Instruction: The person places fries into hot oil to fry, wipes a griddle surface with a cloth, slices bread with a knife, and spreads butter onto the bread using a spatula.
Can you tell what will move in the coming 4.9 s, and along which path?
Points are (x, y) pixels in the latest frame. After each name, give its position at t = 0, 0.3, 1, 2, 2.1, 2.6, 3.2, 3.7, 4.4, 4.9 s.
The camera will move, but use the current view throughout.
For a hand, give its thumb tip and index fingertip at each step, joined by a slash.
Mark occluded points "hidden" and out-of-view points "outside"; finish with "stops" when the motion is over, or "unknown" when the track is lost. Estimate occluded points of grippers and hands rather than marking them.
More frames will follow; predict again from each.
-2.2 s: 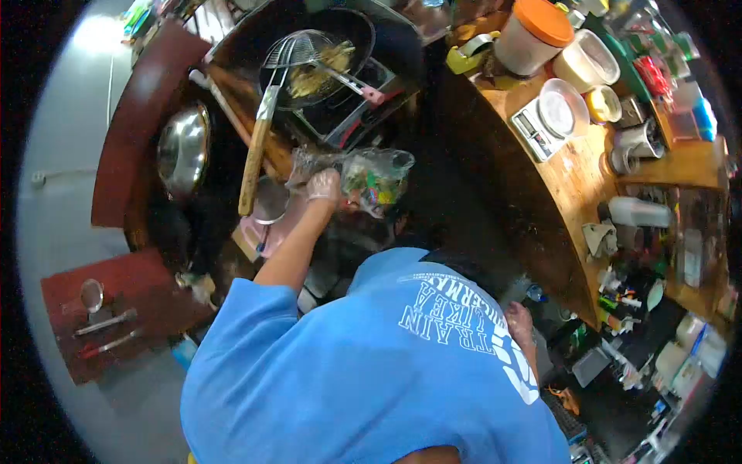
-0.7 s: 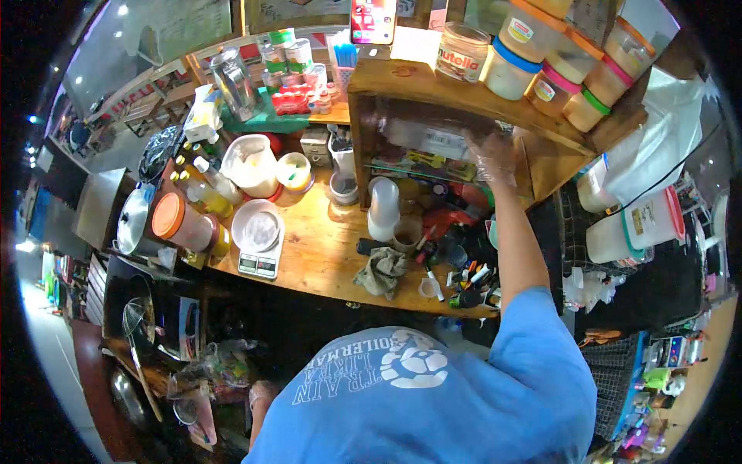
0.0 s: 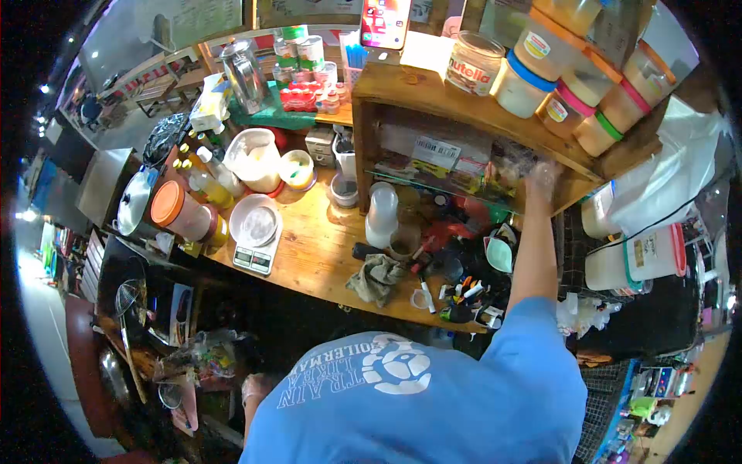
clear plastic bag of bread: (514, 166) (523, 197) (299, 319) (290, 316) (292, 317) (298, 315) (295, 279) (310, 281) (317, 272) (307, 271)
left hand: (270, 381)/(266, 380) (273, 335)/(270, 329) (288, 297)/(284, 288) (270, 301)/(266, 298) (274, 303)/(270, 299) (265, 293)/(263, 293) (269, 250)/(270, 250) (283, 268)/(274, 250) (296, 260)/(292, 262) (284, 253)/(278, 253)
right hand: (540, 146)/(545, 142) (554, 198)/(562, 186) (307, 324)/(303, 288) (280, 292)/(291, 275) (289, 294)/(304, 272) (303, 296)/(313, 289) (312, 242)/(328, 247) (324, 251)/(327, 244) (307, 248)/(316, 259) (331, 226)/(328, 244)

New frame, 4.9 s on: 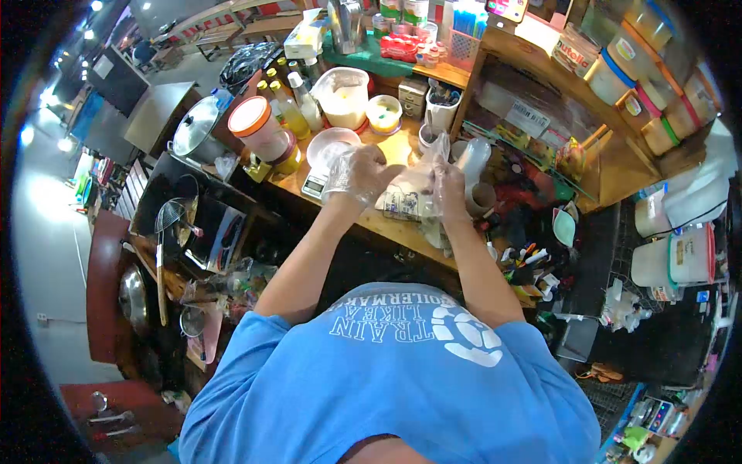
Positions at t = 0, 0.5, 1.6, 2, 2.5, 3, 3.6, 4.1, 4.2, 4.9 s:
clear plastic bag of bread: (408, 191) (413, 181) (423, 188) (417, 177) (395, 190) (385, 197) (354, 202) (370, 187) (388, 177) (386, 232)
white bread slices: hidden hidden (418, 180) (392, 162) (202, 325) (195, 386) (187, 377) stops
left hand: (394, 167)/(384, 168) (420, 186)/(420, 181) (421, 192)/(420, 168) (405, 192)/(383, 144) (190, 334)/(195, 307) (185, 386)/(193, 383) (233, 357)/(234, 357) (354, 209)/(334, 179) (385, 178)/(375, 155) (353, 202)/(341, 139)
right hand: (436, 156)/(429, 173) (448, 183)/(448, 199) (442, 173)/(445, 186) (436, 160)/(434, 171) (423, 156)/(421, 156) (384, 180)/(404, 164) (326, 206)/(348, 180) (355, 181)/(370, 144) (371, 173)/(384, 134) (369, 215)/(358, 200)

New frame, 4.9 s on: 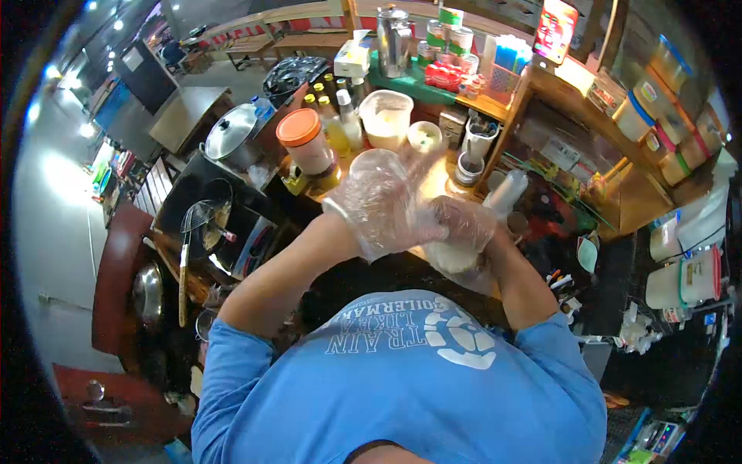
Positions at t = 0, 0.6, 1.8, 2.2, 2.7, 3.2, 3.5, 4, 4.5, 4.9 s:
clear plastic bag of bread: (452, 249) (381, 280) (344, 211) (383, 250) (405, 318) (468, 299) (511, 291) (530, 282) (613, 192) (605, 181)
left hand: (439, 219)/(431, 160) (345, 239)/(345, 233) (345, 201)/(351, 191) (372, 195)/(370, 197) (427, 275)/(428, 260) (489, 269)/(483, 259) (537, 256)/(526, 249) (551, 234)/(547, 241) (438, 223)/(436, 227) (381, 269)/(380, 273)
right hand: (428, 234)/(417, 220) (356, 278)/(355, 276) (350, 196)/(344, 187) (407, 236)/(404, 230) (428, 294)/(419, 275) (496, 258)/(510, 254) (531, 262)/(545, 255) (545, 263)/(547, 241) (631, 194)/(630, 192) (609, 167)/(618, 166)

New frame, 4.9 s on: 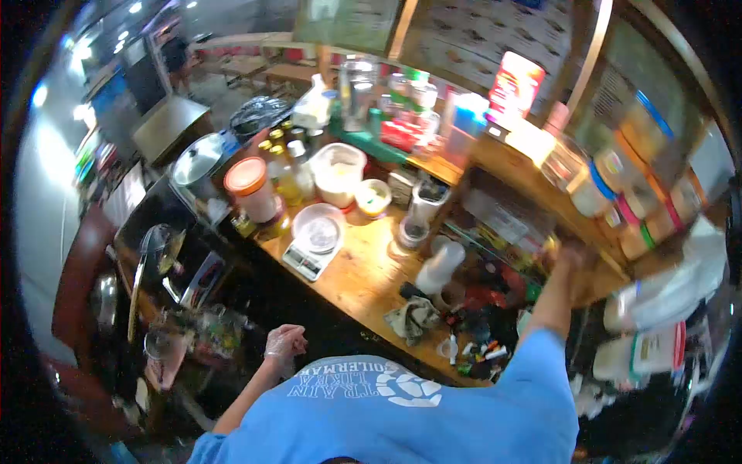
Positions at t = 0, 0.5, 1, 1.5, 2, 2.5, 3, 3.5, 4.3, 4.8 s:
white-handled knife: hidden hidden (116, 264) (116, 264) (114, 259) (111, 256) (107, 256) (74, 261) (104, 398) (144, 426)
left hand: (301, 328)/(302, 331) (259, 358)/(259, 355) (106, 366)/(107, 360) (101, 276)/(102, 274) (108, 263)/(106, 253) (108, 257)/(106, 255) (105, 258)/(104, 256) (72, 267)/(67, 262) (108, 399)/(109, 396) (143, 431)/(148, 435)
right hand: (567, 234)/(578, 233) (557, 241)/(565, 231) (390, 312)/(404, 308) (315, 388)/(319, 388) (320, 404)/(327, 402) (302, 375)/(301, 380) (312, 372)/(319, 371) (116, 299)/(118, 302) (109, 407)/(112, 406) (138, 402)/(130, 392)

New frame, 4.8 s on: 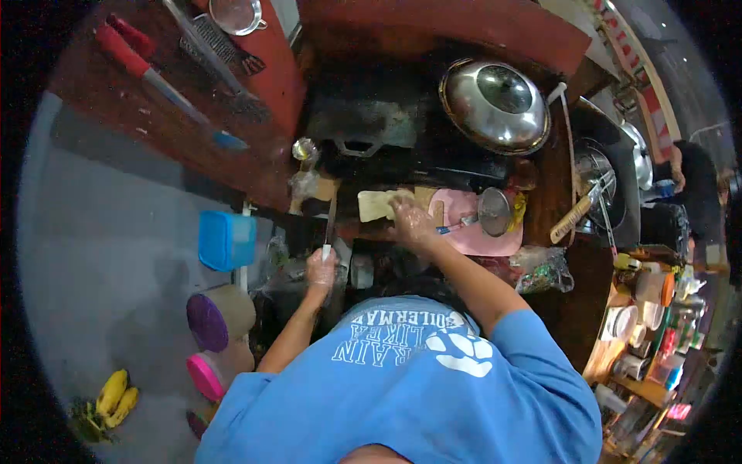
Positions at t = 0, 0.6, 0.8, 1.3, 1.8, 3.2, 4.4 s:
white bread slices: (380, 205) (388, 225) (390, 223) (381, 205) (383, 216) (378, 219) (381, 222)
white-handled knife: (329, 232) (335, 224) (347, 243) (359, 225) (376, 220) (383, 216) (376, 223)
left hand: (335, 251)/(334, 259) (328, 250)/(324, 242) (332, 255)/(331, 243) (344, 242)/(342, 232) (355, 244)/(364, 224) (356, 243)/(369, 223) (353, 249)/(367, 229)
right hand: (394, 229)/(393, 204) (396, 213)/(391, 208) (392, 200)/(389, 202) (400, 203)/(414, 192) (403, 230)/(403, 226) (406, 215)/(408, 216) (405, 217)/(407, 214)

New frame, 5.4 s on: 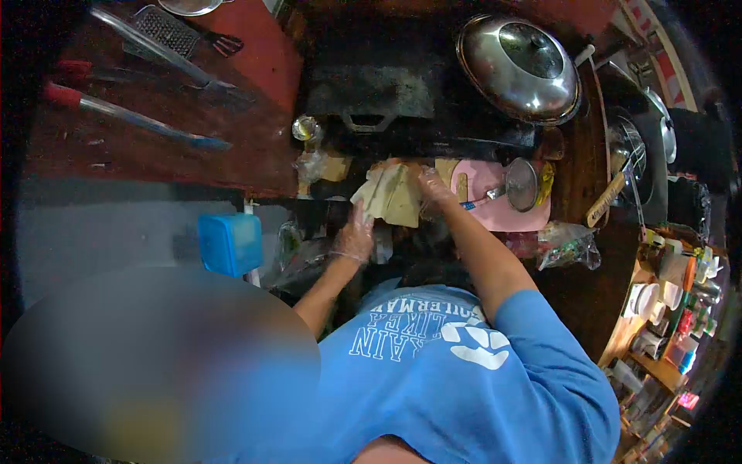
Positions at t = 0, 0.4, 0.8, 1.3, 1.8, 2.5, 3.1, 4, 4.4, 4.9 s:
white-handled knife: (371, 197) (390, 191) (391, 187) (394, 186) (395, 185) (394, 185) (390, 192) (356, 192) (358, 207) (360, 211)
left hand: (370, 219)/(361, 197) (381, 226)/(381, 193) (384, 226)/(386, 192) (383, 226)/(385, 194) (385, 224)/(386, 192) (381, 223)/(386, 190) (373, 231)/(381, 201) (355, 222)/(350, 205) (352, 239)/(348, 223) (359, 247)/(352, 225)
right hand: (412, 183)/(410, 174) (409, 173)/(405, 166) (409, 179)/(407, 167) (416, 180)/(415, 172) (415, 180)/(417, 177) (420, 185)/(420, 180) (419, 175)/(416, 176) (411, 178)/(411, 159) (414, 186)/(405, 159) (417, 190)/(415, 163)

